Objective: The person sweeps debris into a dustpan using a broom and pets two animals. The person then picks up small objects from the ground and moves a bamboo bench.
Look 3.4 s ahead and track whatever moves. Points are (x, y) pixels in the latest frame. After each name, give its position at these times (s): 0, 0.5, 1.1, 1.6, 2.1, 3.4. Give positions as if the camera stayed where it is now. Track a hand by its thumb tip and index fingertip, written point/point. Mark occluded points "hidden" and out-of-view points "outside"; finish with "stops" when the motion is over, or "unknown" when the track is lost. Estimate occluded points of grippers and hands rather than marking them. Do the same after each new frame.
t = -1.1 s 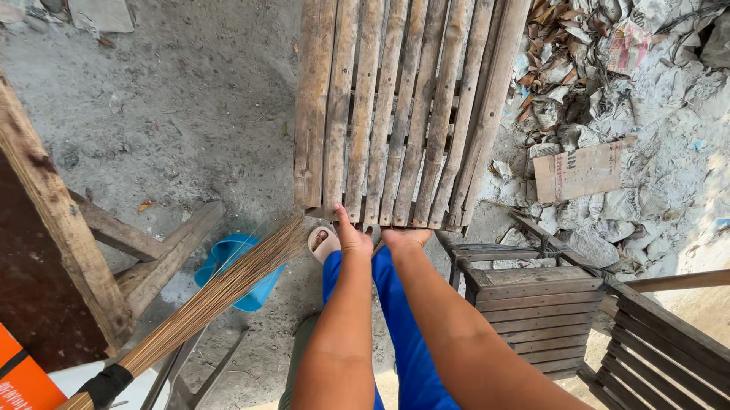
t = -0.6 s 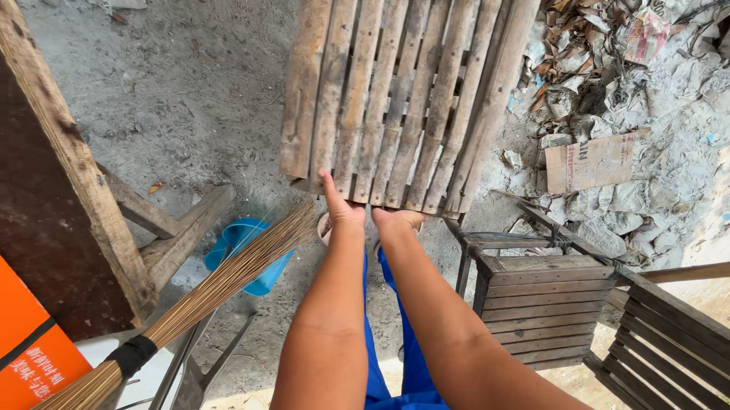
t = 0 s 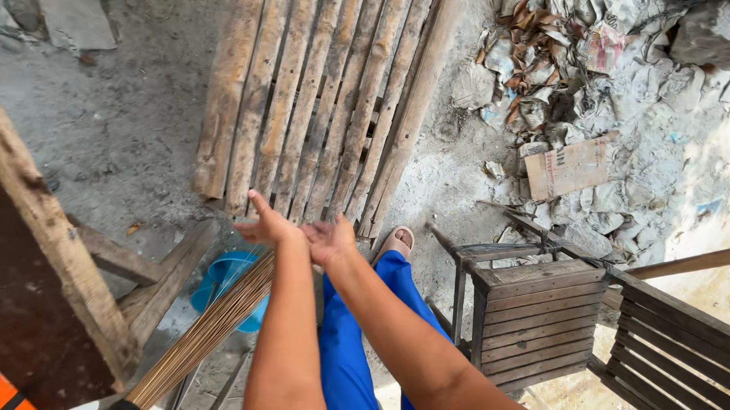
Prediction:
stick broom: (205, 328) (205, 328) (205, 328) (205, 328) (205, 328) (339, 330)
blue long-handled dustpan: (228, 287) (228, 287) (228, 287) (228, 287) (228, 287) outside
left hand: (252, 192)/(231, 224) (236, 215)/(280, 134) outside/(320, 359) outside outside outside
right hand: (339, 212)/(311, 221) (431, 147)/(379, 126) (584, 272)/(477, 259) outside outside (327, 393)/outside

